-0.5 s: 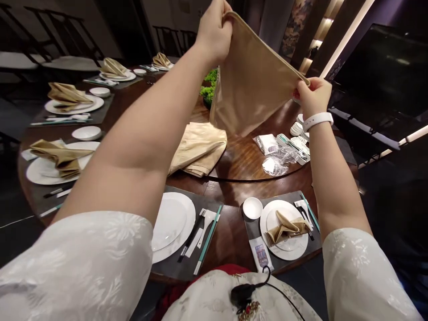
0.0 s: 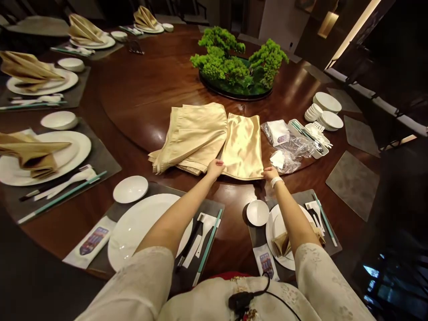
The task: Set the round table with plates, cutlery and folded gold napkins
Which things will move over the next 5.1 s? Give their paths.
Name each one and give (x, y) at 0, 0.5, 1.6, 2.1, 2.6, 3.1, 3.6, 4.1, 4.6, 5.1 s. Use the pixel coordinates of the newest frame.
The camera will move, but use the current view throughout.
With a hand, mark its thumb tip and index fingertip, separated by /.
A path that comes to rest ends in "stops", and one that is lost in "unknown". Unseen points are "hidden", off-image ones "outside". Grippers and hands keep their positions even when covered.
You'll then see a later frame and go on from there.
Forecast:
gold satin napkin: (242, 147) (243, 142) (244, 146) (246, 144) (243, 159) (242, 155) (243, 154) (242, 166) (242, 162) (243, 161)
left hand: (225, 165)/(222, 162) (223, 166)/(221, 152) (227, 165)/(220, 157) (227, 161)/(230, 153) (222, 179)/(224, 177) (227, 166)/(220, 159) (223, 165)/(225, 153) (221, 177)/(223, 173) (224, 163)/(219, 158) (228, 169)/(230, 168)

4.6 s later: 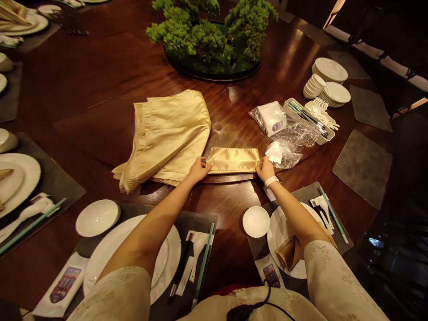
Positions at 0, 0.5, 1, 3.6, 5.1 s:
gold satin napkin: (233, 160) (234, 160) (232, 163) (218, 171) (225, 163)
left hand: (212, 166)/(206, 160) (217, 171)/(221, 170) (214, 166)/(216, 159) (212, 169)/(208, 166) (217, 162)/(215, 164)
right hand: (257, 166)/(259, 162) (252, 175)/(248, 170) (249, 166)/(245, 161) (223, 164)/(220, 160) (229, 167)/(230, 166)

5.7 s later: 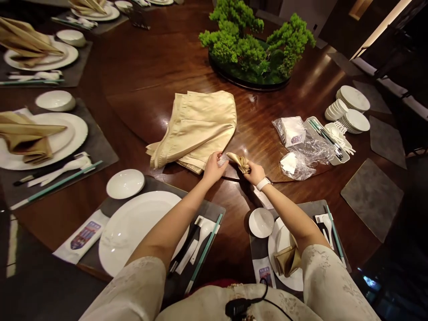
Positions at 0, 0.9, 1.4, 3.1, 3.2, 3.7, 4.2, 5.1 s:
gold satin napkin: (239, 163) (151, 234) (142, 234) (141, 224) stops
left hand: (228, 161)/(223, 152) (136, 228)/(146, 224) (118, 210)/(129, 208) (80, 199)/(94, 202) (111, 192)/(116, 187) outside (392, 247)/(378, 234) (353, 165)/(342, 168)
right hand: (244, 173)/(244, 169) (155, 241)/(158, 231) (163, 233)/(159, 234) (237, 280)/(238, 278) (258, 291)/(259, 287) outside (407, 291)/(395, 285) (366, 113)/(365, 116)

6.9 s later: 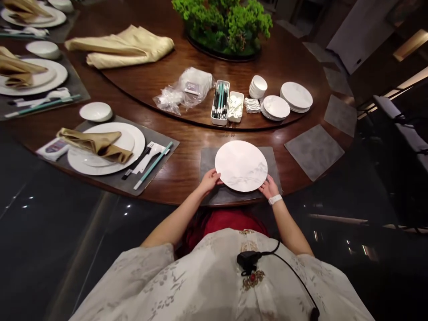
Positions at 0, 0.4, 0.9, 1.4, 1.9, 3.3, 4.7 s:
small white plate: (276, 106) (276, 106) (276, 106) (276, 106) (276, 106) (276, 106) (241, 168)
left hand: (225, 172)/(223, 171) (221, 176)/(219, 176) (217, 178)/(213, 175) (199, 175)/(197, 177) (199, 177)/(198, 179) (195, 170)/(187, 166) (238, 184)/(237, 184)
right hand: (263, 175)/(264, 175) (259, 189)/(261, 187) (259, 184)/(259, 185) (277, 178)/(278, 179) (277, 177)/(277, 178) (273, 163)/(274, 160) (248, 160)/(250, 159)

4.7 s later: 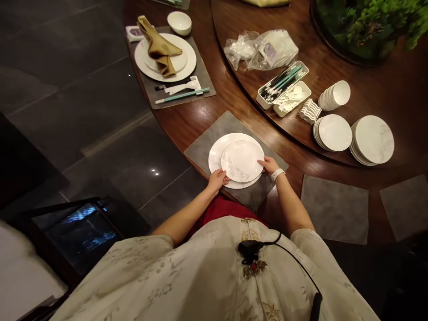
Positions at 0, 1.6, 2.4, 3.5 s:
large white plate: (374, 139) (377, 143) (396, 167) (352, 226)
small white plate: (335, 132) (349, 138) (346, 157) (321, 226)
left hand: (226, 171)/(226, 171) (321, 150)/(311, 153) (316, 162)/(312, 159) (286, 216)/(280, 212)
right hand: (254, 160)/(257, 161) (368, 159)/(367, 164) (375, 178)/(372, 176) (331, 230)/(331, 227)

